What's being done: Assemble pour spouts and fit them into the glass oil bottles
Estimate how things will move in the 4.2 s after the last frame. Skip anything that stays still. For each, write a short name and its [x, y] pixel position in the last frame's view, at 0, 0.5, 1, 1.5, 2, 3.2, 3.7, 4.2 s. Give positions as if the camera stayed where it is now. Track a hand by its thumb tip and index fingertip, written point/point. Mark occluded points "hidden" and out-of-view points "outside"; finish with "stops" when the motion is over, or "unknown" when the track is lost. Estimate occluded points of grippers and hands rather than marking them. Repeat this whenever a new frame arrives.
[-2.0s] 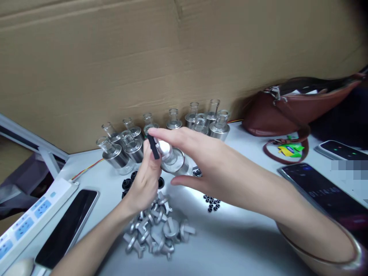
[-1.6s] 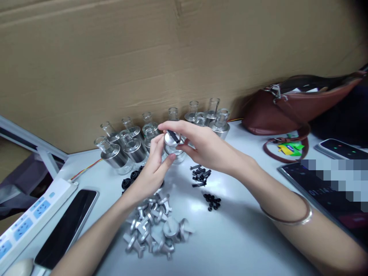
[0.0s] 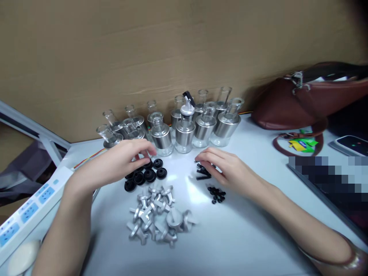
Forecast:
black ribbed rubber stopper: hidden hidden hidden [193, 170] [197, 176] hidden hidden hidden
left hand: [148, 156]/[153, 158] [135, 160]/[136, 165] [139, 162]/[140, 166] [181, 174]/[180, 181] [185, 180]/[183, 179] [141, 161]/[139, 166] [143, 163]/[138, 168] [142, 160]/[143, 163]
right hand: [204, 162]/[197, 164] [208, 163]/[200, 167] [210, 162]/[202, 165] [196, 183]/[189, 161] [197, 188]/[192, 170] [193, 227]/[192, 215] [194, 219]/[191, 219] [194, 216]/[191, 219]

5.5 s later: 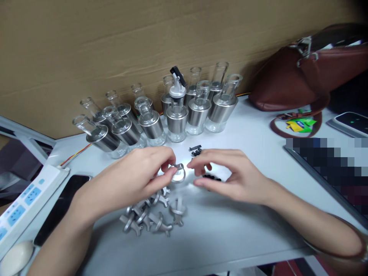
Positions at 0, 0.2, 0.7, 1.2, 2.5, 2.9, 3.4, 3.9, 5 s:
silver pour spout body: [178, 173] [181, 167] [181, 190] [183, 188] [193, 178] [194, 176] [189, 178] [197, 181] [186, 194]
small black spout tip: hidden hidden hidden hidden hidden hidden hidden [202, 164] [193, 187]
left hand: [173, 169]/[170, 174] [171, 165]/[169, 172] [178, 186]/[177, 180] [178, 186]/[176, 187] [184, 190]/[188, 194] [189, 204]/[194, 193] [181, 212]/[189, 198] [204, 198]/[193, 196] [203, 242]/[196, 221]
right hand: [192, 180]/[189, 172] [206, 162]/[206, 164] [197, 181]/[197, 179] [192, 186]/[191, 190] [199, 166]/[199, 174] [207, 174]/[203, 181] [201, 170]/[199, 174] [204, 164]/[202, 167] [193, 190]/[194, 185]

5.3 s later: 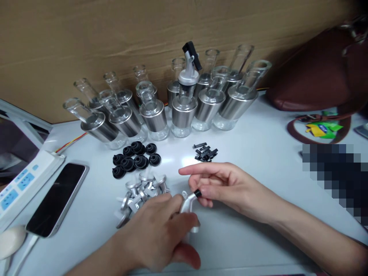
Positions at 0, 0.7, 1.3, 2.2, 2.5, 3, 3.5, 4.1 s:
silver pour spout body: [191, 210] [194, 221] [195, 219] [195, 178] [196, 171] [195, 170] [193, 210] [191, 197]
small black spout tip: [198, 193] [206, 208] [209, 205] [216, 176] hidden hidden hidden hidden
black ribbed rubber stopper: [128, 164] [128, 164] [128, 164] [127, 168] [126, 168] [152, 179] [184, 224] [180, 201]
right hand: [197, 191]/[181, 176] [206, 201]/[189, 212] [208, 201]/[194, 205] [213, 174]/[209, 174] [208, 164]/[208, 167] [203, 165]/[205, 168] [199, 194]/[201, 199] [198, 194]/[202, 192]

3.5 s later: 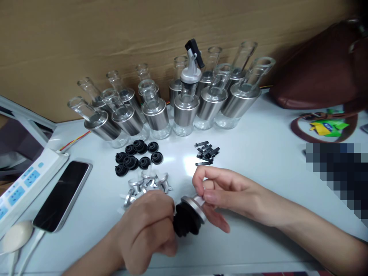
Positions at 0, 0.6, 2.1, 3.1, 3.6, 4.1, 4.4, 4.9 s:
silver pour spout body: [195, 206] [193, 194] [187, 206] [189, 222] [192, 234] [190, 234] [187, 223] [188, 195]
small black spout tip: hidden hidden [193, 223] [194, 251] [199, 270] [198, 273] [195, 244] [200, 208]
black ribbed rubber stopper: [186, 219] [183, 197] [183, 195] [186, 207] [188, 218] [187, 219] [185, 210] [180, 203]
left hand: [169, 219]/[163, 244] [169, 194]/[179, 199] [183, 215]/[182, 189] [200, 237]/[183, 201] [200, 258]/[180, 212] [193, 251]/[182, 222] [192, 234]/[185, 207] [181, 215]/[181, 193]
right hand: [201, 190]/[204, 195] [201, 191]/[204, 188] [182, 209]/[193, 207] [190, 230]/[195, 209] [200, 242]/[209, 225] [199, 242]/[210, 236] [187, 222]/[183, 212] [187, 212]/[184, 187]

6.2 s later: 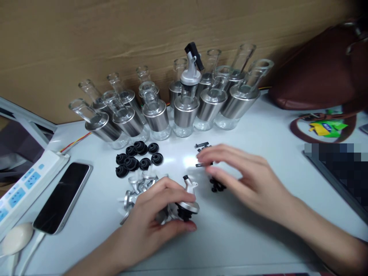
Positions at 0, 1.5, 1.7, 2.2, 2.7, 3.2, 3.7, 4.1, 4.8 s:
silver pour spout body: [189, 201] [188, 197] [185, 194] [186, 195] [187, 202] [198, 223] [202, 228] [207, 204] [211, 217]
small black spout tip: [186, 178] [184, 182] [181, 180] [182, 180] [182, 186] [197, 204] [200, 208] [191, 183] [186, 211]
black ribbed rubber stopper: [185, 214] [181, 217] [181, 217] [181, 218] [181, 227] [186, 251] [201, 236] [214, 222] [228, 227]
black spout lever: hidden [195, 180] [195, 171] [192, 179] [194, 190] [208, 214] [211, 223] [201, 179] [198, 202]
left hand: [193, 225]/[198, 201] [193, 217]/[198, 203] [193, 219]/[195, 205] [189, 215]/[194, 204] [192, 229]/[191, 210] [205, 264]/[201, 239] [205, 265]/[205, 242] [196, 241]/[188, 187] [183, 214]/[186, 198]
right hand: [208, 163]/[202, 166] [208, 181]/[213, 191] [206, 179]/[216, 187] [204, 188]/[214, 198] [199, 204]/[210, 204] [212, 234]/[187, 222] [214, 250]/[197, 221] [209, 190]/[194, 206] [197, 188]/[202, 242]

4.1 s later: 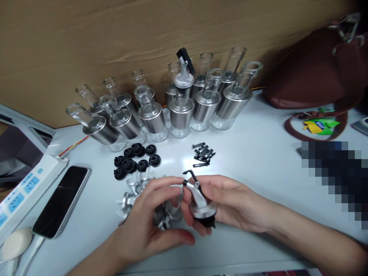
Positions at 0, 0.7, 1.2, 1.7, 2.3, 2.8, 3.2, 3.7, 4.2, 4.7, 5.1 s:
steel-sleeved glass bottle: [152, 118] [152, 118] [152, 118] [152, 118] [152, 118] [147, 130] [239, 265] [227, 243] [228, 244] [230, 257] [176, 175]
silver pour spout body: [200, 203] [205, 216] [209, 216] [205, 180] [250, 206] [291, 143] hidden [254, 198] hidden hidden hidden
small black spout tip: [185, 183] [182, 211] [185, 208] hidden hidden hidden hidden hidden hidden hidden hidden
black ribbed rubber stopper: [207, 221] [222, 225] [225, 225] [211, 193] [239, 179] [282, 158] hidden [252, 225] hidden hidden hidden
black spout lever: [194, 179] [193, 202] [195, 202] [201, 162] [234, 191] [272, 175] hidden [262, 162] hidden hidden hidden
left hand: [191, 240]/[183, 187] [179, 214]/[182, 198] [175, 202]/[179, 200] [168, 202]/[180, 198] [145, 111]/[130, 82] unknown
right hand: [202, 189]/[189, 206] [191, 188]/[197, 241] [192, 190]/[210, 242] [205, 175]/[184, 162] [245, 164]/[211, 184] [312, 159]/[289, 134] unknown

